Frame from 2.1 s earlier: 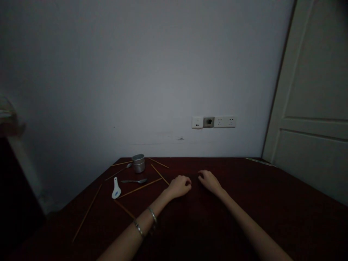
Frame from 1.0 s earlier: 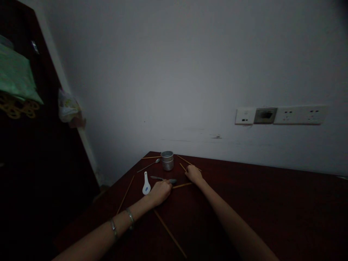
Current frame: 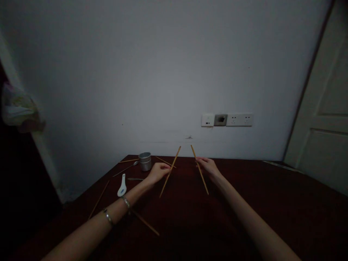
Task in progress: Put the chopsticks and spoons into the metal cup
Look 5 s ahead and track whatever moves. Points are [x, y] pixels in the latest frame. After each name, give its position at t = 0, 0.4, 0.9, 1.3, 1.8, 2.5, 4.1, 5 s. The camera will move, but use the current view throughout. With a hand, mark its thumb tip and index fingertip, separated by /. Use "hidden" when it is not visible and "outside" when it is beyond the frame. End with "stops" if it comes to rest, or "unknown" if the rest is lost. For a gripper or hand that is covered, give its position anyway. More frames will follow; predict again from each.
light wooden chopstick: [170, 172] [196, 183] [202, 192] [202, 196] [198, 204] [195, 211] [191, 215] [191, 215]
light wooden chopstick: [200, 170] [206, 184] [205, 193] [204, 196] [201, 204] [197, 211] [193, 215] [193, 215]
dark wooden chopstick: [97, 204] [97, 204] [97, 204] [97, 204] [97, 204] [97, 204] [97, 204] [101, 197]
dark wooden chopstick: [139, 217] [139, 217] [139, 217] [139, 217] [139, 217] [139, 217] [139, 217] [135, 211]
left hand: [170, 170]/[172, 171] [196, 178]/[195, 179] [201, 188]/[201, 188] [202, 190]/[200, 191] [196, 175]/[193, 178] [193, 183]/[189, 186] [113, 183]/[109, 185] [112, 179]/[108, 180]
right hand: [196, 159]/[195, 159] [202, 171]/[201, 168] [201, 178]/[200, 176] [199, 182]/[199, 179] [196, 188]/[195, 185] [192, 194]/[194, 194] [141, 209]/[138, 210] [142, 208]/[138, 208]

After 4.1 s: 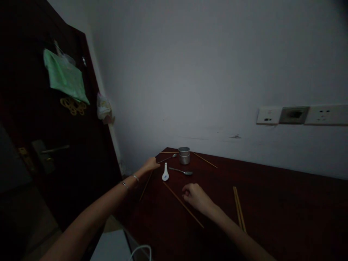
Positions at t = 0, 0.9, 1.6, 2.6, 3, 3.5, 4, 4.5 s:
dark wooden chopstick: [147, 183] [151, 176] [238, 187] [255, 202] [254, 205] [250, 211] [250, 226] [252, 230]
dark wooden chopstick: [183, 204] [184, 194] [254, 189] [259, 203] [258, 206] [253, 213] [252, 227] [254, 231]
left hand: [159, 167]/[156, 168] [158, 164]/[155, 164] [238, 166]/[238, 171] [252, 178]/[252, 182] [251, 178]/[247, 182] [248, 185]/[243, 187] [252, 200]/[246, 196] [252, 202]/[250, 197]
right hand: [185, 196]/[182, 195] [186, 195]/[182, 194] [252, 177]/[249, 175] [255, 190]/[255, 189] [253, 193]/[255, 191] [249, 197]/[253, 196] [271, 194]/[271, 197] [270, 195]/[270, 197]

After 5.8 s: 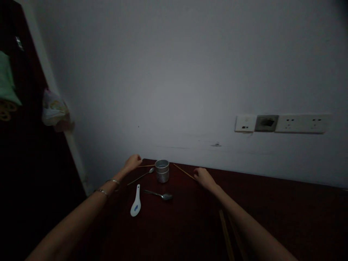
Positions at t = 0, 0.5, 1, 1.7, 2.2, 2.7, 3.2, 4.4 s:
light wooden chopstick: [146, 166] hidden hidden [176, 144] [231, 188] [235, 198] [236, 200] [249, 215]
light wooden chopstick: [186, 173] [185, 171] [187, 170] [218, 164] [242, 193] [240, 199] [239, 200] [254, 217]
right hand: [197, 175]/[194, 175] [187, 172]/[189, 173] [189, 171]/[189, 173] [218, 164]/[217, 164] [242, 192]/[239, 190] [240, 198]/[239, 197] [239, 199]/[238, 200] [250, 193]/[250, 193]

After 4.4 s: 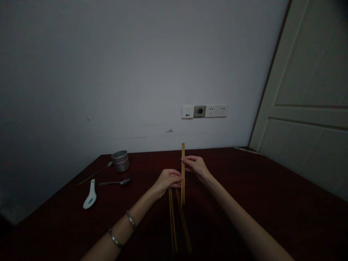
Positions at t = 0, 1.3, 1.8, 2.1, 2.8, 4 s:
light wooden chopstick: [182, 174] [189, 210] [190, 210] [189, 209] [189, 210] [189, 213]
light wooden chopstick: [184, 174] [190, 209] [191, 208] [191, 208] [191, 208] [191, 211]
left hand: [184, 177]/[181, 177] [159, 170]/[159, 173] stops
right hand: [182, 159]/[183, 160] [184, 192]/[186, 190] [184, 191]/[187, 190] [184, 191]/[188, 192] [183, 191]/[187, 190] [191, 178]/[191, 173]

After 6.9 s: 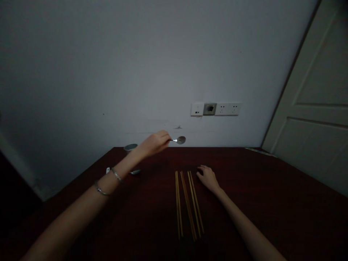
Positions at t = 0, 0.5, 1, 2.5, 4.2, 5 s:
long thin metal spoon: [163, 141] [201, 168] [202, 173] hidden [202, 194] [202, 194]
metal tablespoon: [131, 173] [131, 173] [131, 173] [131, 173] [127, 173] [188, 189]
left hand: [168, 142]/[171, 143] [203, 172]/[204, 172] [204, 176]/[207, 177] [175, 161]/[175, 165] [126, 174]/[128, 176] [185, 190]/[190, 187]

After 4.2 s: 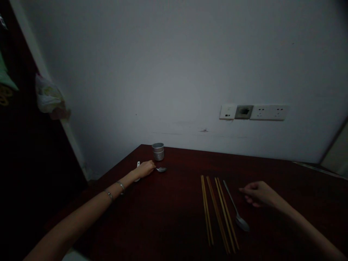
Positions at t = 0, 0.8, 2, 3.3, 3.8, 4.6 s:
metal tablespoon: [154, 168] [222, 195] [246, 201] [245, 205] stops
white ceramic soup spoon: [138, 173] [138, 173] [138, 173] [138, 173] [151, 166] [182, 147]
left hand: [154, 169]/[155, 172] [220, 194]/[225, 193] [191, 177]/[193, 178] [152, 154]/[151, 154] unknown
right hand: [237, 190]/[245, 196] [218, 171]/[215, 173] [240, 186]/[241, 186] [242, 184]/[250, 189] [245, 189]/[255, 196] [264, 170]/[260, 170]

